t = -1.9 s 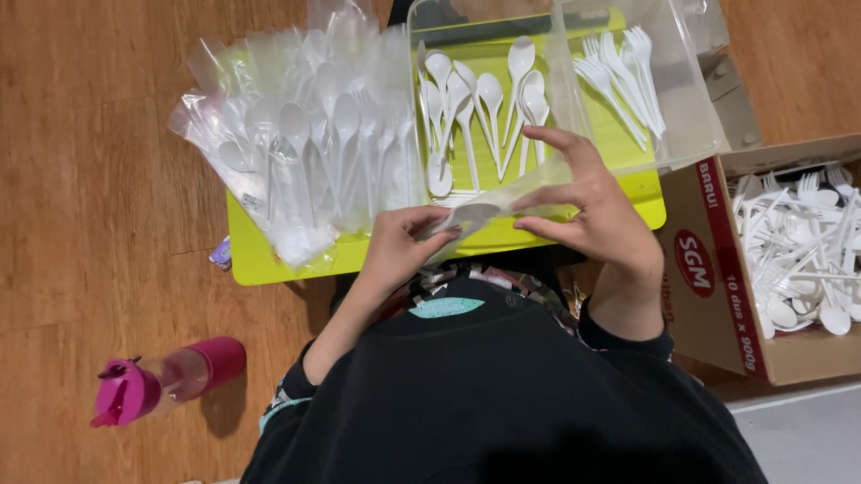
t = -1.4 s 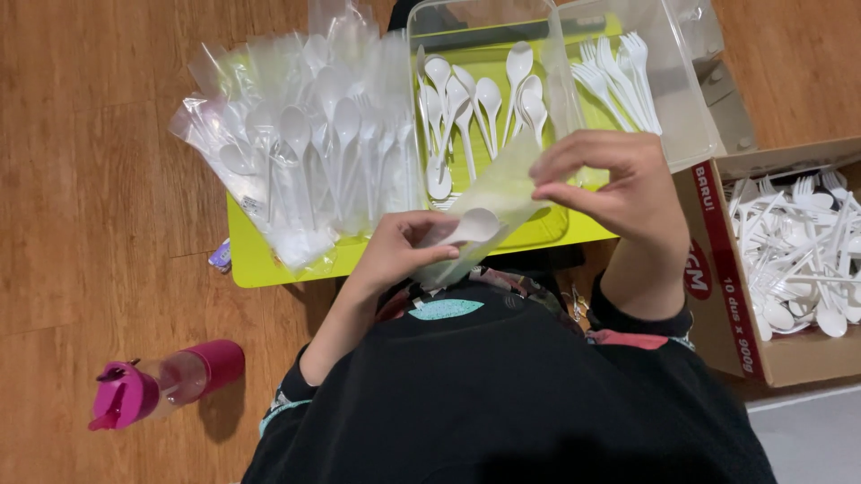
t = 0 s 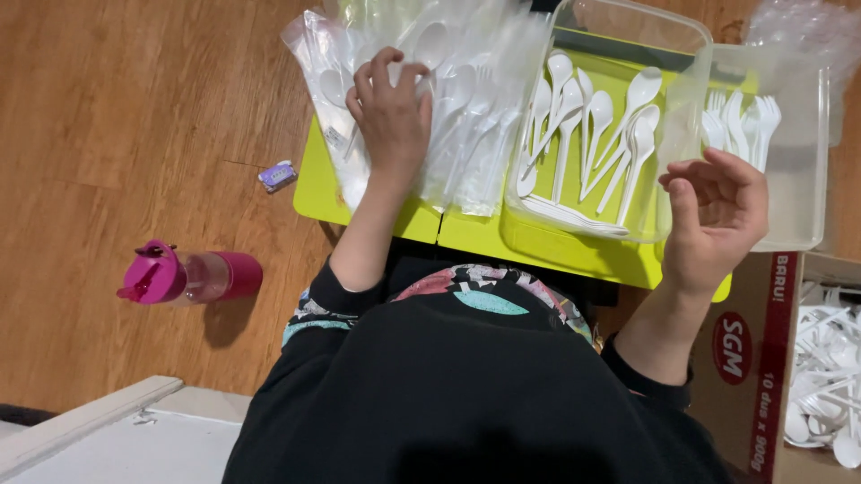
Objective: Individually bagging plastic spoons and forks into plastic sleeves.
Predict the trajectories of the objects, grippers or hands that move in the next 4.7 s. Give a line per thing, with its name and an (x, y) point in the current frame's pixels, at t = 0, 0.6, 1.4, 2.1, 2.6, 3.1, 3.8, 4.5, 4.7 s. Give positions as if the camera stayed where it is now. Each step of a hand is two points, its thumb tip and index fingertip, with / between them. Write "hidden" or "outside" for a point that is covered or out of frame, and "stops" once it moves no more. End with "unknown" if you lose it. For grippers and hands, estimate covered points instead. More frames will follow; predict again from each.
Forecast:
clear plastic sleeve with cutlery: (417, 70) (405, 83) (408, 115) stops
clear plastic sleeve: hidden hidden hidden (377, 203) (375, 201) (398, 196) (565, 179) (585, 225) (565, 221)
left hand: (422, 94)/(422, 71) (456, 117)/(397, 52) (344, 153)/(337, 161) (365, 212)/(360, 214) (370, 217)/(368, 219) (338, 131)/(359, 134) (500, 195)/(494, 136) (554, 236)/(555, 228) (522, 227)/(543, 214)
right hand: (679, 173)/(704, 156) (661, 177)/(672, 166) (631, 184)/(641, 171) (401, 239)/(395, 194) (406, 233)/(401, 177) (425, 276)/(426, 271) (641, 208)/(668, 181) (571, 276)/(621, 184) (576, 243)/(587, 194)

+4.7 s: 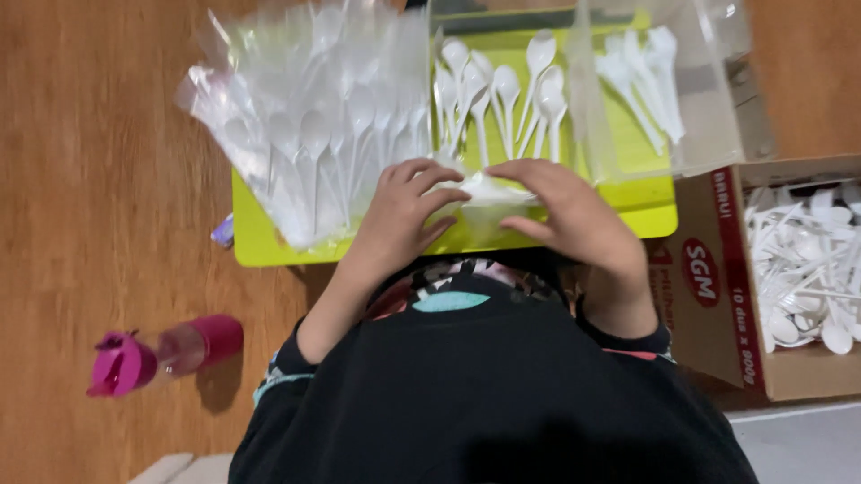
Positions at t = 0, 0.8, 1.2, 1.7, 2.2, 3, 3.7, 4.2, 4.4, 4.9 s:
clear plastic sleeve: (484, 202) (454, 224) (499, 248) (493, 232) (446, 215) (419, 215) (395, 216) (405, 195) (407, 194) (378, 200)
left hand: (451, 219)/(464, 201) (429, 209)/(429, 198) (457, 264)/(463, 211) (473, 281)/(471, 199) (410, 181)/(442, 183) (383, 181)/(379, 181) (355, 180)/(350, 173) (384, 190)/(391, 178) (374, 198)/(390, 170) (345, 184)/(350, 188)
right hand: (498, 220)/(491, 171) (491, 208)/(498, 176) (488, 211)/(487, 216) (488, 195)/(488, 219) (459, 211)/(467, 228) (438, 244)/(439, 198) (436, 242)/(427, 207) (443, 240)/(438, 200) (443, 234)/(441, 195) (514, 193)/(516, 157)

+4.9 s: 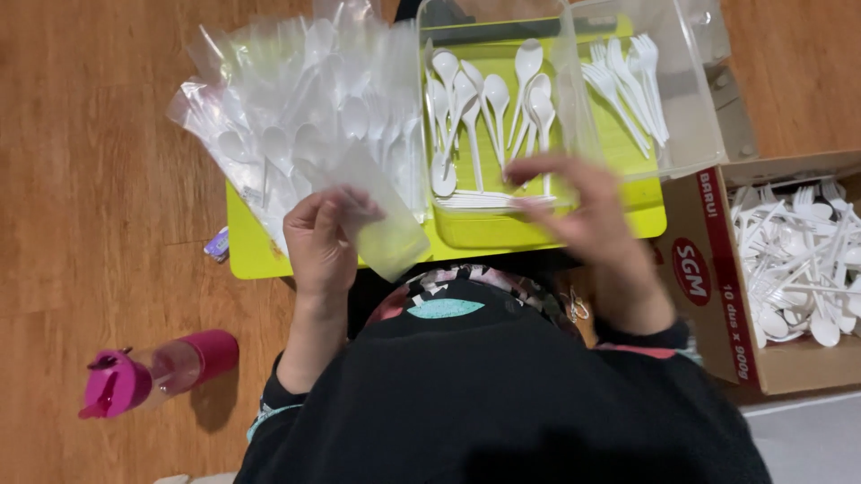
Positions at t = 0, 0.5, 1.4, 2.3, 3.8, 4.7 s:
clear plastic sleeve: (370, 212) (415, 225) (432, 224) (447, 214) (486, 184) (489, 194)
white plastic spoon: (499, 116) (502, 117) (595, 141) (447, 198) (441, 209) (443, 218)
white plastic fork: hidden hidden hidden hidden (629, 101) (719, 108)
left hand: (336, 197)/(342, 202) (402, 231)/(404, 216) (430, 228)/(429, 213) (443, 228)/(441, 207) (443, 230)/(450, 225) (444, 241)/(447, 225)
right hand: (505, 202)/(505, 167) (490, 89)/(513, 99) (661, 114)/(664, 110) (491, 154)/(495, 163) (604, 86)/(624, 70) (740, 108)/(813, 70)

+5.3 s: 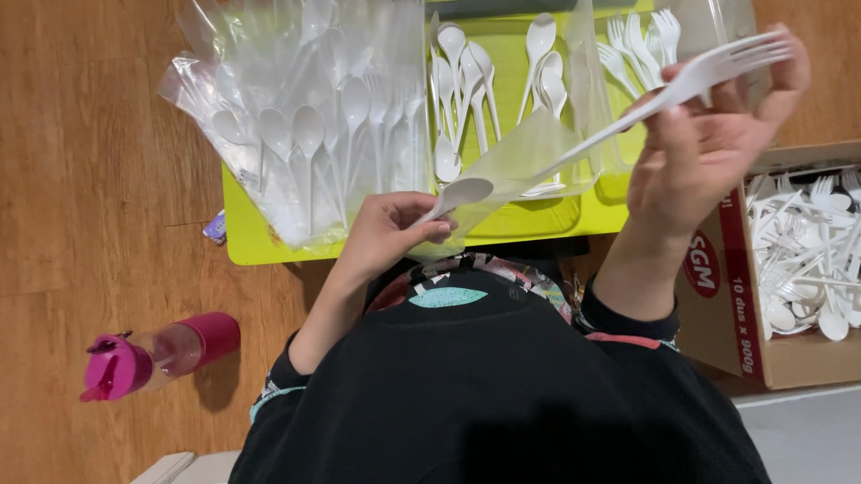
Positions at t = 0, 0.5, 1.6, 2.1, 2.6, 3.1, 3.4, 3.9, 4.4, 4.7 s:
clear plastic sleeve: (495, 181) (497, 182) (504, 190) (491, 204) (491, 205) (507, 207) (504, 199) (333, 74) (312, 69) (320, 94)
white plastic spoon: (448, 203) (453, 203) (464, 202) (462, 200) (462, 203) (468, 225) (465, 216) (331, 84) (312, 63) (320, 92)
white plastic fork: (662, 100) (555, 174) (504, 204) (479, 220) (464, 229) (463, 252) (461, 242) (367, 123) hidden hidden
left hand: (449, 228)/(454, 209) (458, 229)/(458, 207) (461, 226)/(464, 205) (460, 224)/(461, 202) (457, 223)/(460, 201) (458, 245)/(466, 208) (447, 238)/(460, 216) (342, 120)/(310, 78) (338, 110)/(329, 95) (282, 150)/(267, 130)
right hand: (663, 95)/(789, 46) (585, 143)/(611, 109) (539, 160)/(561, 159) (519, 179)/(526, 173) (522, 196)/(529, 198) (572, 176)/(587, 177) (597, 147)/(605, 141) (582, 124)/(588, 119) (572, 128)/(572, 127) (544, 146)/(545, 144)

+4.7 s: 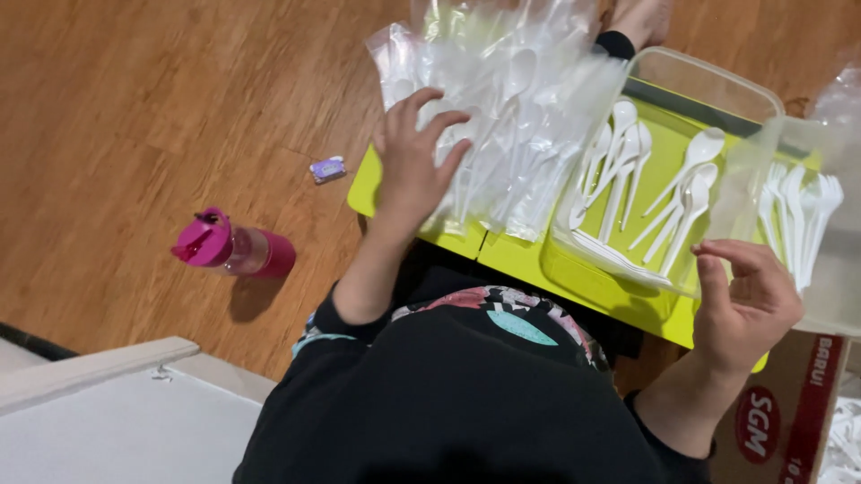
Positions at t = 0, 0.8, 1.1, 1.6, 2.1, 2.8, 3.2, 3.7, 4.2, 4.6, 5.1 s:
clear plastic sleeve: hidden hidden hidden (416, 192) (413, 195) (426, 171) (603, 210) (683, 268) (606, 224) (566, 223) (569, 230)
white plastic spoon: hidden hidden hidden hidden hidden hidden hidden (678, 163) (678, 163) (678, 163) (700, 157)
left hand: (469, 142)/(467, 121) (400, 214)/(395, 208) (405, 222)/(407, 206) (402, 210)/(401, 207) (403, 212)/(398, 210) (344, 117)/(360, 121) (495, 158)/(487, 111) (611, 258)/(614, 247) (588, 222)/(608, 214) (567, 227)/(567, 218) (574, 236)/(572, 220)
right hand: (705, 248)/(706, 246) (518, 236)/(519, 233) (447, 247)/(441, 232) (424, 228)/(433, 186) (438, 223)/(441, 186) (474, 249)/(482, 241) (714, 255)/(704, 250) (775, 267)/(819, 262) (717, 197)/(751, 177) (662, 127)/(679, 123) (682, 145)/(676, 128)

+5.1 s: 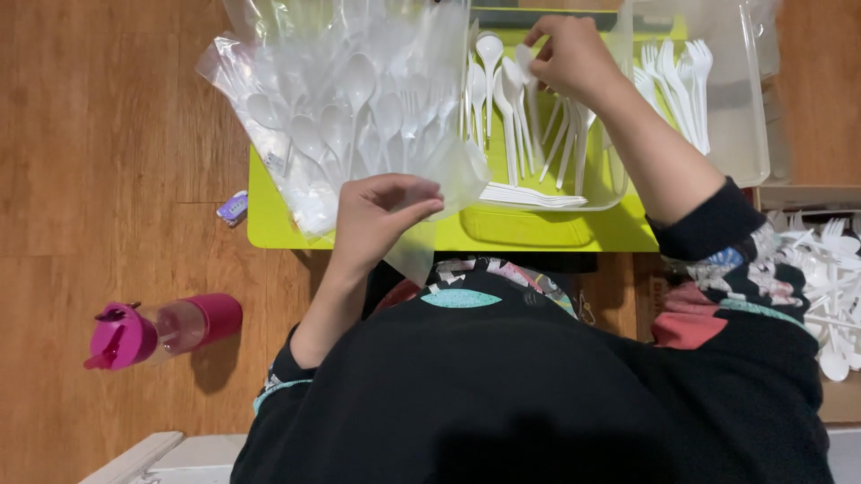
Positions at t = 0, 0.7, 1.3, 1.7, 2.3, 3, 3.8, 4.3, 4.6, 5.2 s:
clear plastic sleeve: (437, 202) (460, 201) (473, 207) (480, 204) (491, 198) (497, 186) (471, 166) (491, 180) stops
white plastic spoon: (527, 83) (666, 142) (514, 183) (511, 200) (511, 204) (490, 194) (469, 169) (466, 190) (461, 194) (458, 192)
white plastic fork: hidden hidden (706, 104) (706, 104) (706, 104) (706, 104) (657, 107) (740, 42) (703, 54) (556, 143)
left hand: (444, 205)/(437, 190) (463, 205)/(458, 188) (476, 206)/(479, 189) (477, 210)/(479, 190) (487, 229)/(482, 177) (487, 220)/(486, 203) (475, 199)/(480, 185) (478, 213)/(478, 188) stops
right hand: (535, 65)/(524, 50) (744, 123)/(796, 106) (541, 155)/(546, 155) (520, 172)/(526, 178) (518, 182)/(528, 180) (585, 152)/(600, 140) (633, 109)/(651, 93) (709, 48)/(757, 9) (700, 46)/outside (596, 109)/(609, 89)

